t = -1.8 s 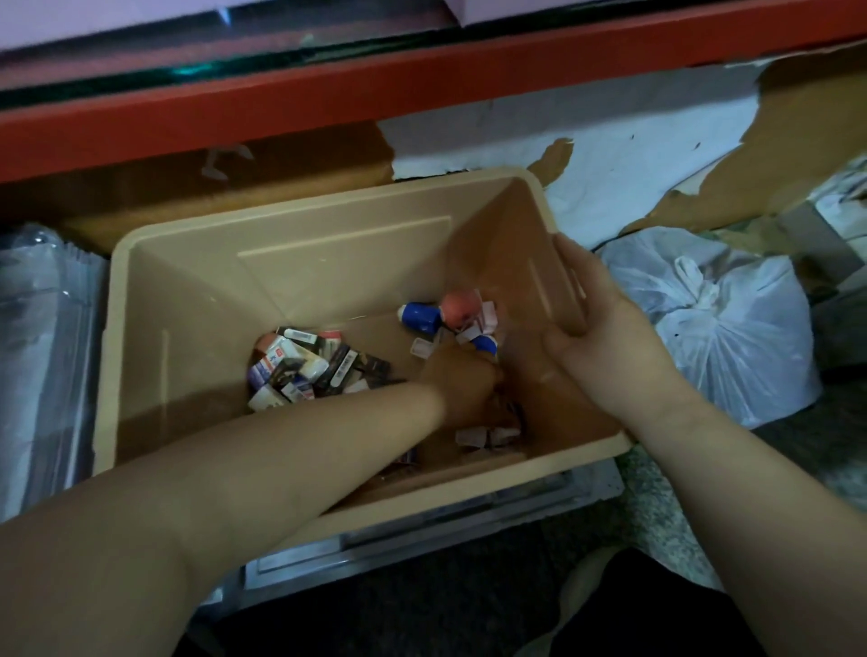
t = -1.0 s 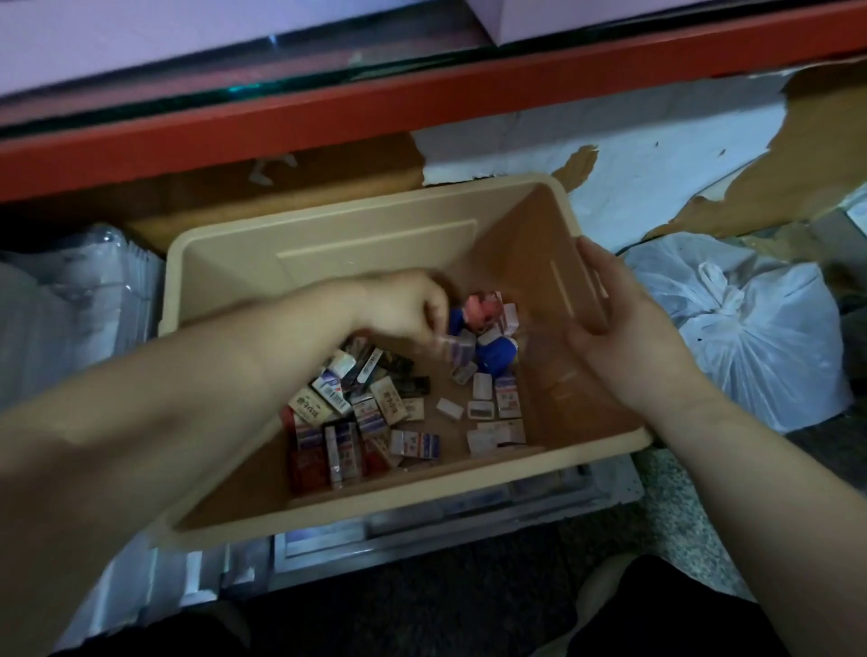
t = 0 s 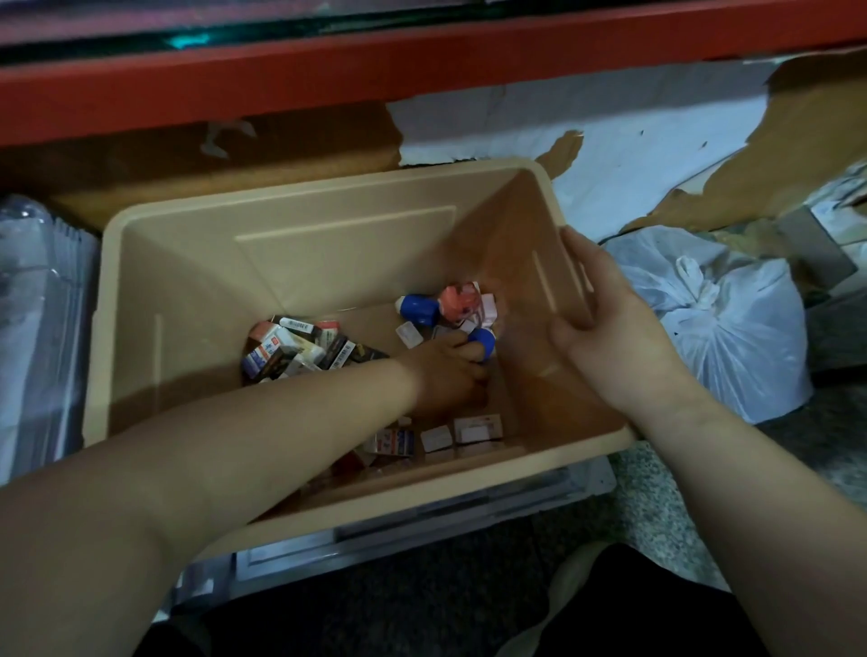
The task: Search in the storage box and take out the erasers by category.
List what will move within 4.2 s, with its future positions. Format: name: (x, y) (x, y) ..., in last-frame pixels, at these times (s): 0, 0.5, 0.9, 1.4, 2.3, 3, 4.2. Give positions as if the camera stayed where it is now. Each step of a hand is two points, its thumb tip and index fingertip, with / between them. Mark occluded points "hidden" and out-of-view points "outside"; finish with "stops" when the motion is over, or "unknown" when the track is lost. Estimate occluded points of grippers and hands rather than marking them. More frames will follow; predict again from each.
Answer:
beige plastic storage box: (355, 345) (354, 342) (356, 343) (366, 341) (360, 341) (372, 337) (362, 346)
left hand: (475, 395)/(498, 393) (451, 441)/(450, 415) (490, 407)/(496, 399) (425, 369)/(433, 358) (460, 380)/(440, 369) (413, 417)/(416, 394) (435, 357)/(453, 352)

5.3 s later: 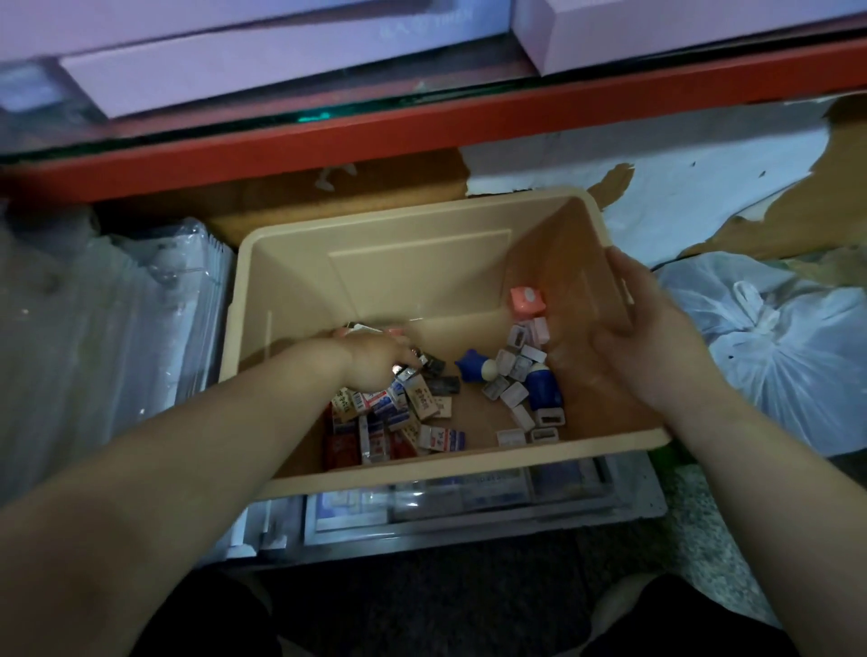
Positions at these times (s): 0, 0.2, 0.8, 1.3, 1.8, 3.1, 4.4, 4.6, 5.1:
blue pencil-shaped sharpener: (474, 366) (474, 366) (455, 376) (484, 359) (516, 360) stops
left hand: (380, 363)/(424, 358) (374, 332)/(387, 306) (320, 430)/(316, 471) (293, 463)/(309, 442) (281, 460)/(255, 406) (282, 458)/(261, 405) (282, 456)/(267, 408) stops
right hand: (591, 316)/(601, 236) (588, 320)/(600, 241) (458, 395)/(446, 360) (477, 360)/(465, 333) (495, 359)/(475, 336) (389, 400)/(339, 386) (435, 371)/(418, 351) (440, 334)/(424, 317) (449, 332)/(439, 314)

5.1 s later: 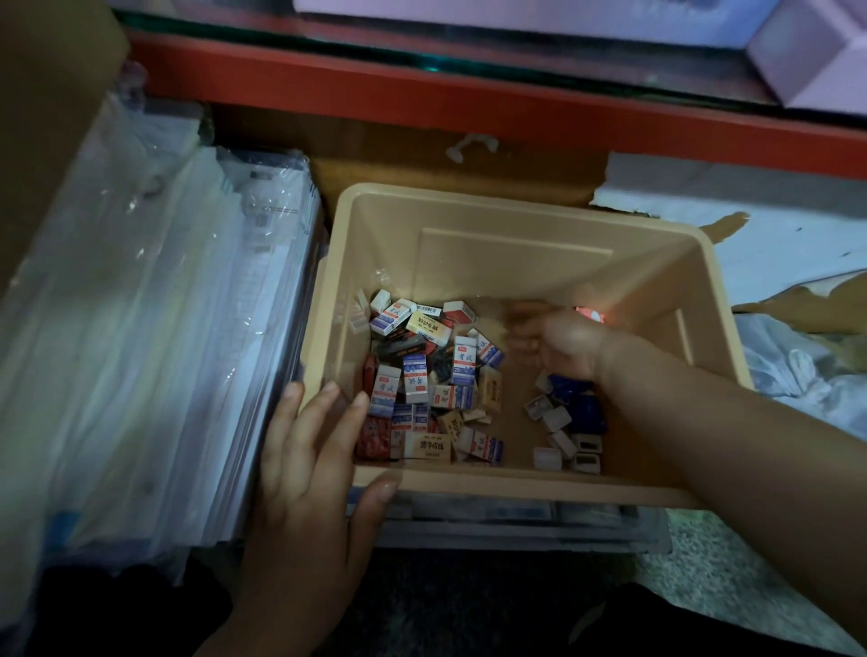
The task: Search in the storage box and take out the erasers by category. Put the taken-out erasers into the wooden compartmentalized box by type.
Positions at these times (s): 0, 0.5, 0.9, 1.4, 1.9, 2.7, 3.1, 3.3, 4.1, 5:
black eraser with gold picture: hidden hidden hidden hidden hidden (661, 366) (678, 342) (671, 333) (741, 313) hidden
blue and white eraser: hidden hidden hidden hidden hidden (718, 295) (713, 293) (710, 291) (802, 256) hidden
cream eraser with black lettering: hidden hidden hidden hidden hidden (690, 394) (699, 378) (691, 378) (746, 360) hidden
left hand: (392, 449)/(366, 386) (393, 451)/(363, 387) (393, 450)/(367, 387) (393, 450)/(371, 388) (391, 455)/(374, 392) (473, 461)/(481, 437) (504, 367)/(495, 361) (473, 392)/(485, 380) (543, 238)/(559, 232) unknown
right hand: (512, 338)/(497, 316) (471, 335)/(478, 372) (427, 391)/(420, 368) (437, 381)/(438, 374) (467, 343)/(464, 334) (689, 353)/(667, 327) (704, 319)/(692, 305) (701, 310)/(691, 292) (754, 296)/(741, 289) unknown

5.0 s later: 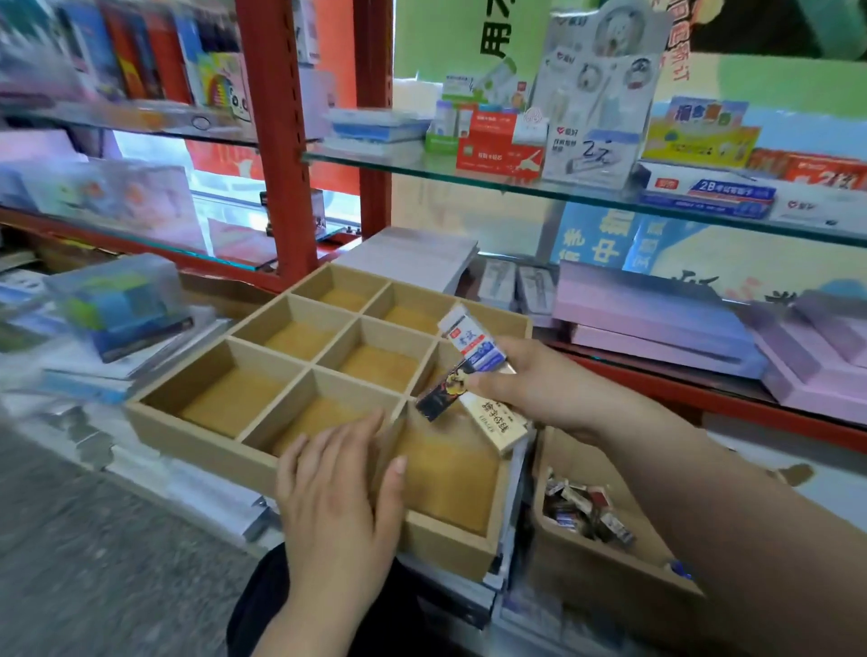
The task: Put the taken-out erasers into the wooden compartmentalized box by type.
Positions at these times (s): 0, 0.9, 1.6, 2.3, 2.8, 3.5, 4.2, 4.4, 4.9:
wooden compartment box: (359, 373) (359, 373) (359, 373) (359, 373) (359, 373) (367, 362) (366, 329) (380, 315) (374, 306)
black eraser with gold picture: (446, 390) (426, 416) (353, 419) (356, 421) (356, 398) (357, 367) stops
blue and white eraser: (473, 340) hidden (491, 411) (483, 408) (477, 406) (470, 338) stops
cream eraser with black lettering: (496, 420) (449, 479) (449, 479) (449, 479) (462, 492) (462, 516) (481, 436) (481, 436) hidden
cream eraser with black lettering: hidden (479, 405) (451, 387) (443, 452) (460, 467) (471, 493) (471, 440) (460, 414) (464, 403)
left hand: (399, 433)/(387, 423) (426, 411)/(422, 402) (347, 393)/(351, 364) (402, 409)/(411, 387) (457, 486)/(488, 443) (437, 575)/(471, 513) (449, 498)/(459, 482) (444, 458)/(454, 448) (473, 424)/(497, 375)
right hand: (457, 373)/(450, 369) (439, 405)/(433, 386) (426, 378)/(421, 359) (441, 410)/(419, 413) (485, 412)/(468, 391) (482, 404)/(485, 386) (486, 358)/(487, 325) (486, 346)/(489, 320) (485, 327)/(482, 304)

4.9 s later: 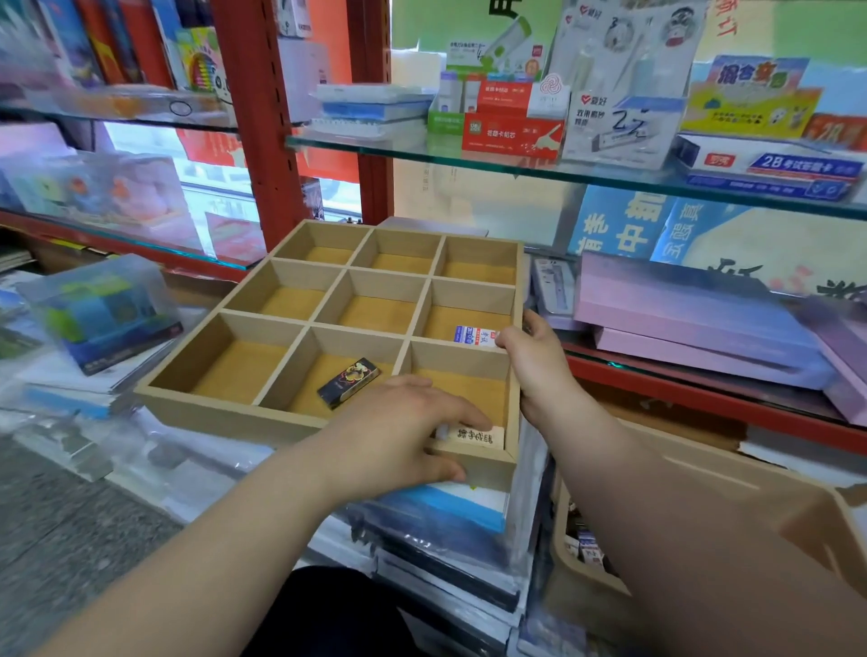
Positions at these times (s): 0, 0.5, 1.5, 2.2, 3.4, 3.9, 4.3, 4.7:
red and white eraser: hidden hidden hidden hidden (591, 520) (657, 485) (742, 363) (433, 307)
blue and white eraser: hidden hidden hidden hidden hidden hidden (774, 377) (459, 308)
large black eraser with white text: hidden hidden hidden hidden hidden hidden (688, 361) (442, 423)
black eraser with barcode: hidden hidden hidden hidden hidden (671, 538) (745, 445) (478, 371)
cream eraser with white end: hidden hidden hidden hidden hidden (627, 473) (690, 343) (417, 366)
left hand: (484, 462)/(512, 400) (460, 462)/(482, 403) (689, 603)/(655, 611) (606, 535)/(598, 528) (604, 535)/(600, 535) (604, 538)/(598, 533) (738, 571)/(737, 556) (338, 401)/(354, 401)
right hand: (498, 337)/(493, 308) (497, 332)/(503, 305) (770, 555)/(761, 500) (612, 523)/(613, 512) (578, 524)/(577, 497) (637, 495)/(636, 471) (683, 382)/(716, 361) (413, 325)/(410, 303)

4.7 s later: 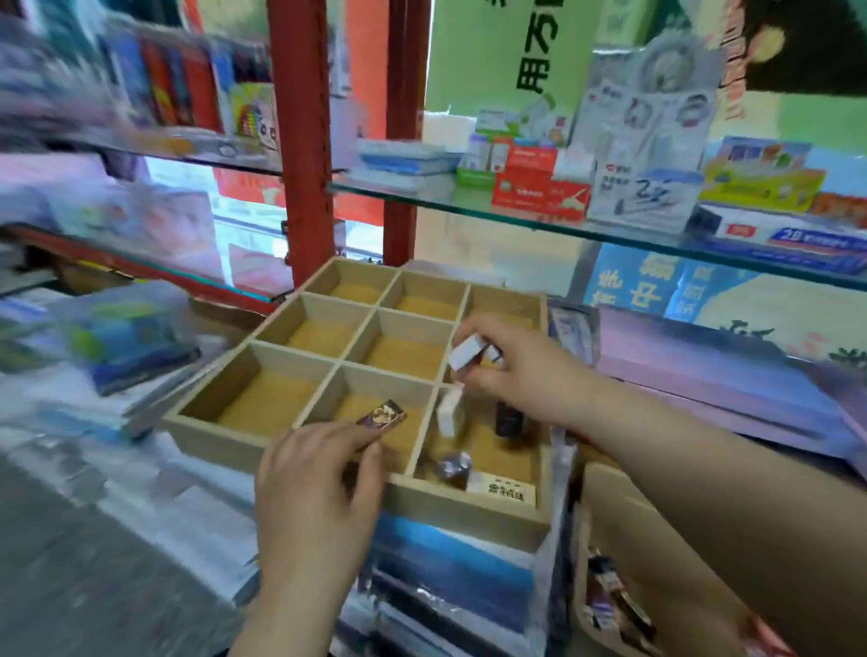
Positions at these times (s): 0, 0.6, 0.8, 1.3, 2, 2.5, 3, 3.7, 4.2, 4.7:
red and white eraser: (466, 352) (427, 374) (374, 406) (396, 433) (393, 448) (390, 358) (405, 351) (414, 372) (414, 378) hidden
blue and white eraser: (492, 355) (453, 366) (432, 369) (473, 346) (512, 370) (505, 363) (509, 375) (495, 385) (495, 385) (513, 393)
black eraser with barcode: (509, 419) (474, 422) (458, 422) (484, 405) (454, 447) stops
cream eraser with white end: (450, 410) (458, 456) stops
left hand: (372, 441)/(383, 442) (383, 439)/(389, 436) (377, 436)/(371, 408) (422, 404)/(394, 385) (413, 456)/(410, 439) (394, 352)/(401, 335) (407, 348)/(432, 331) (409, 376)/(425, 351) (450, 335)/(474, 333) (503, 388)/(492, 388)
right hand: (446, 368)/(443, 347) (413, 384)/(403, 345) (395, 385)/(383, 365) (432, 354)/(435, 344) (491, 367)/(479, 347) (492, 338)/(475, 331) (498, 354)/(473, 344) (483, 373)/(456, 351) (521, 356)/(531, 325) (525, 359)/(529, 329)

